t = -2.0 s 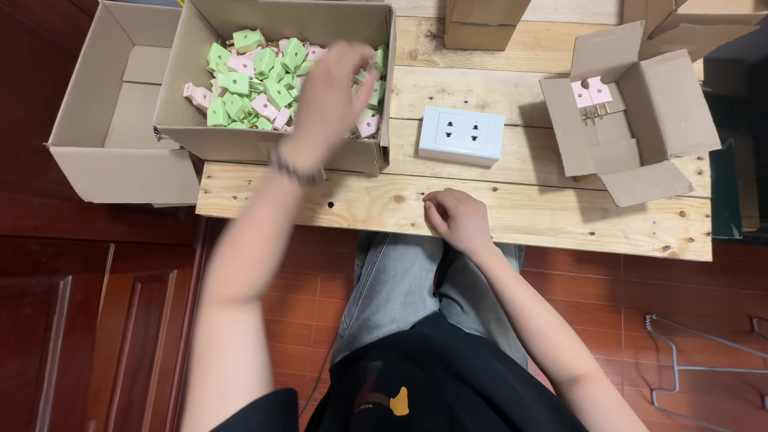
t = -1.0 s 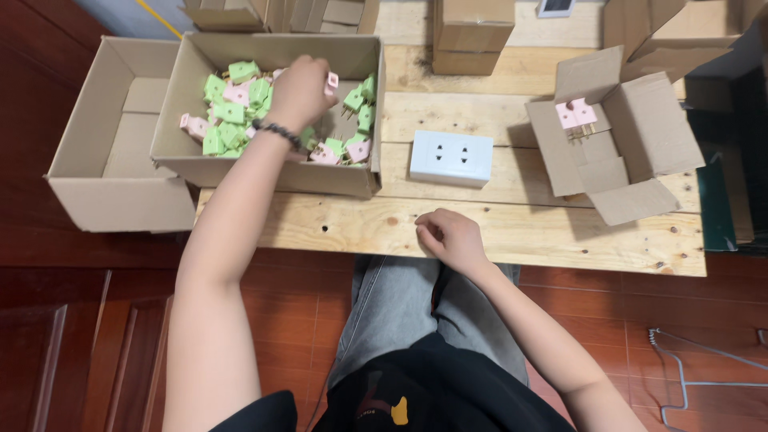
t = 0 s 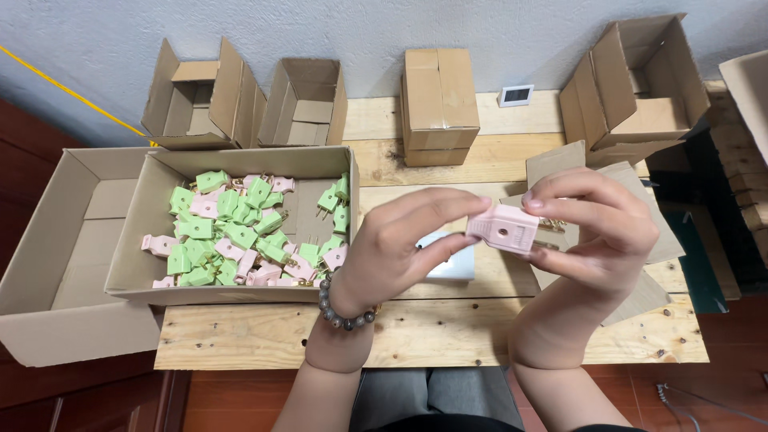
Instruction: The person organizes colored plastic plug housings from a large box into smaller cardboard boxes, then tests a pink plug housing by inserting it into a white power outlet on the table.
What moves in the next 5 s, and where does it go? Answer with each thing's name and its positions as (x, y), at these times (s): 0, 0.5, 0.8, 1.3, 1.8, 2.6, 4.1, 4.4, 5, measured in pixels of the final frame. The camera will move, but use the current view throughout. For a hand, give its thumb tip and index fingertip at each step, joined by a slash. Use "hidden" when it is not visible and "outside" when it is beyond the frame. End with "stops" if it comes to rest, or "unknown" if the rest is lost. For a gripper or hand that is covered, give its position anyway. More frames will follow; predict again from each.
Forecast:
pink two-prong plug: (505, 229) (502, 237) (494, 237) (495, 236) (486, 230) (512, 235) (485, 219) (492, 223) (473, 214)
left hand: (476, 242)/(487, 205) (480, 270)/(475, 217) (470, 241)/(474, 207) (471, 267)/(465, 216) (462, 225)/(467, 196) (510, 254)/(513, 230) (470, 223)/(472, 190) (478, 238)/(466, 187) (450, 215)/(448, 191)
right hand: (524, 244)/(534, 205) (522, 266)/(521, 210) (520, 261)/(520, 217) (520, 265)/(514, 209) (511, 249)/(512, 218) (525, 261)/(491, 194) (489, 255)/(509, 217) (511, 251)/(525, 205) (499, 234)/(507, 210)

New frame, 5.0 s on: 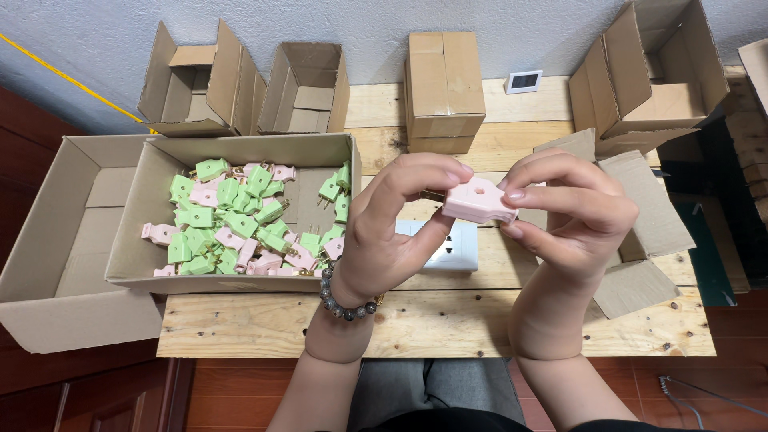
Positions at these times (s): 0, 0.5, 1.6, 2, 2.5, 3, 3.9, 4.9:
pink two-prong plug: (479, 202) (513, 202) (501, 211) (505, 209) (493, 197) (487, 191) (481, 195) (473, 210)
left hand: (454, 204)/(453, 178) (503, 238)/(498, 200) (476, 214)/(479, 176) (484, 250)/(478, 188) (472, 222)/(470, 181) (468, 217)/(460, 161) (465, 209)/(456, 166) (479, 228)/(471, 178)
right hand: (505, 224)/(514, 199) (530, 192)/(507, 169) (522, 232)/(530, 199) (533, 229)/(532, 200) (521, 203)/(526, 166) (514, 203)/(522, 162) (502, 211)/(550, 156) (449, 264)/(456, 226)

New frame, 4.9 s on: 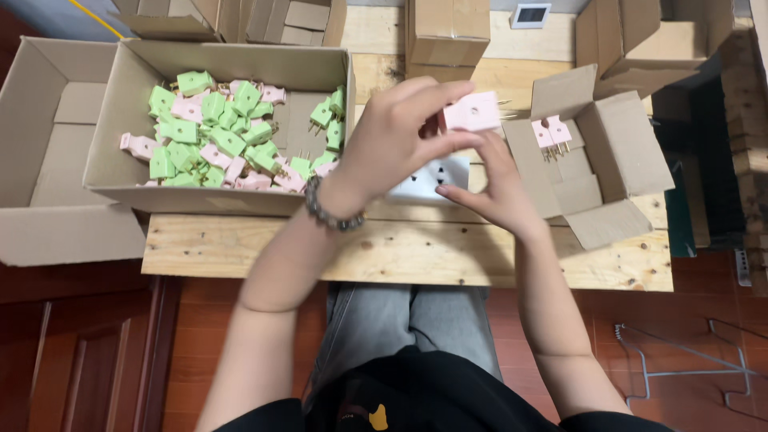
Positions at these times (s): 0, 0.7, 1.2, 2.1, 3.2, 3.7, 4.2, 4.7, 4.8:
pink two-prong plug: (473, 114) (461, 145) (457, 155) hidden (447, 248) (612, 108) (590, 132) (584, 130) (584, 128)
left hand: (476, 134)/(474, 76) (454, 152)/(458, 162) (441, 174)/(447, 148) (417, 148)/(424, 157) (443, 262)/(431, 207) (416, 245)/(416, 223) (419, 245)/(423, 238) stops
right hand: (440, 185)/(451, 147) (436, 194)/(450, 151) (437, 191)/(450, 150) (436, 190)/(449, 147) (449, 254)/(454, 223) (611, 110)/(621, 108) (586, 136)/(595, 129) (600, 141)/(598, 154) (603, 139)/(602, 148)

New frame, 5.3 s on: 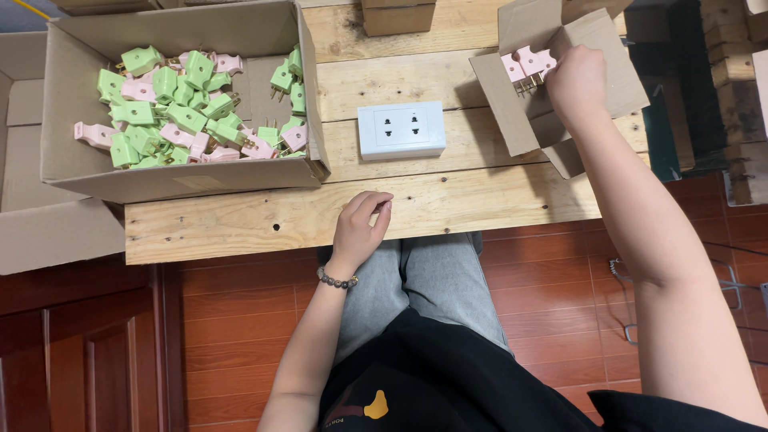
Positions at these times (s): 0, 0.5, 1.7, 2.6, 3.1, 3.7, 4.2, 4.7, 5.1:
pink two-prong plug: hidden hidden hidden (410, 63) (409, 77) (399, 62) (408, 79) (416, 72) (403, 79)
left hand: (387, 204)/(391, 198) (386, 205)/(388, 198) (237, 69)/(233, 73) (380, 73)/(383, 37) (386, 109)/(371, 48) (370, 62)/(368, 13) (382, 72)/(381, 30) (387, 102)/(381, 49) (384, 70)/(387, 24)
right hand: (565, 72)/(563, 86) (565, 76)/(562, 90) (445, 185)/(441, 186) (423, 100)/(444, 36) (442, 103)/(449, 42) (422, 97)/(437, 47) (432, 117)/(442, 71) (453, 100)/(450, 54) (434, 95)/(427, 76)

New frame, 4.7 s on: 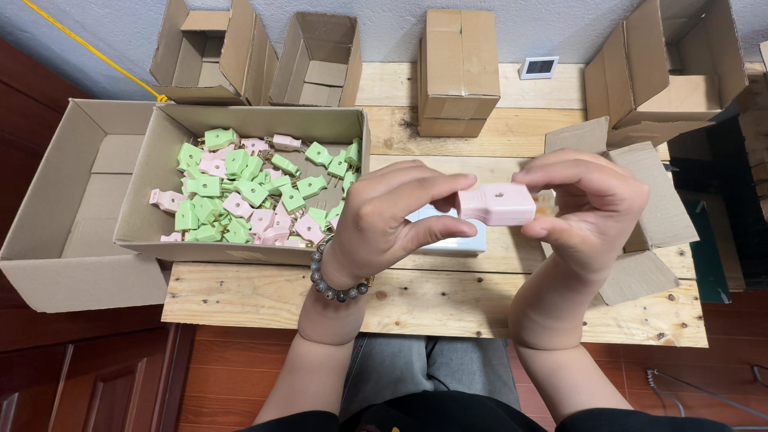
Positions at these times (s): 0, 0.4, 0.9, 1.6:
left hand: (470, 233)/(470, 186) (466, 198)/(479, 167) (471, 225)/(465, 178) (495, 215)/(495, 176)
right hand: (529, 233)/(524, 183) (511, 225)/(508, 210) (509, 220)/(530, 174) (488, 226)/(491, 175)

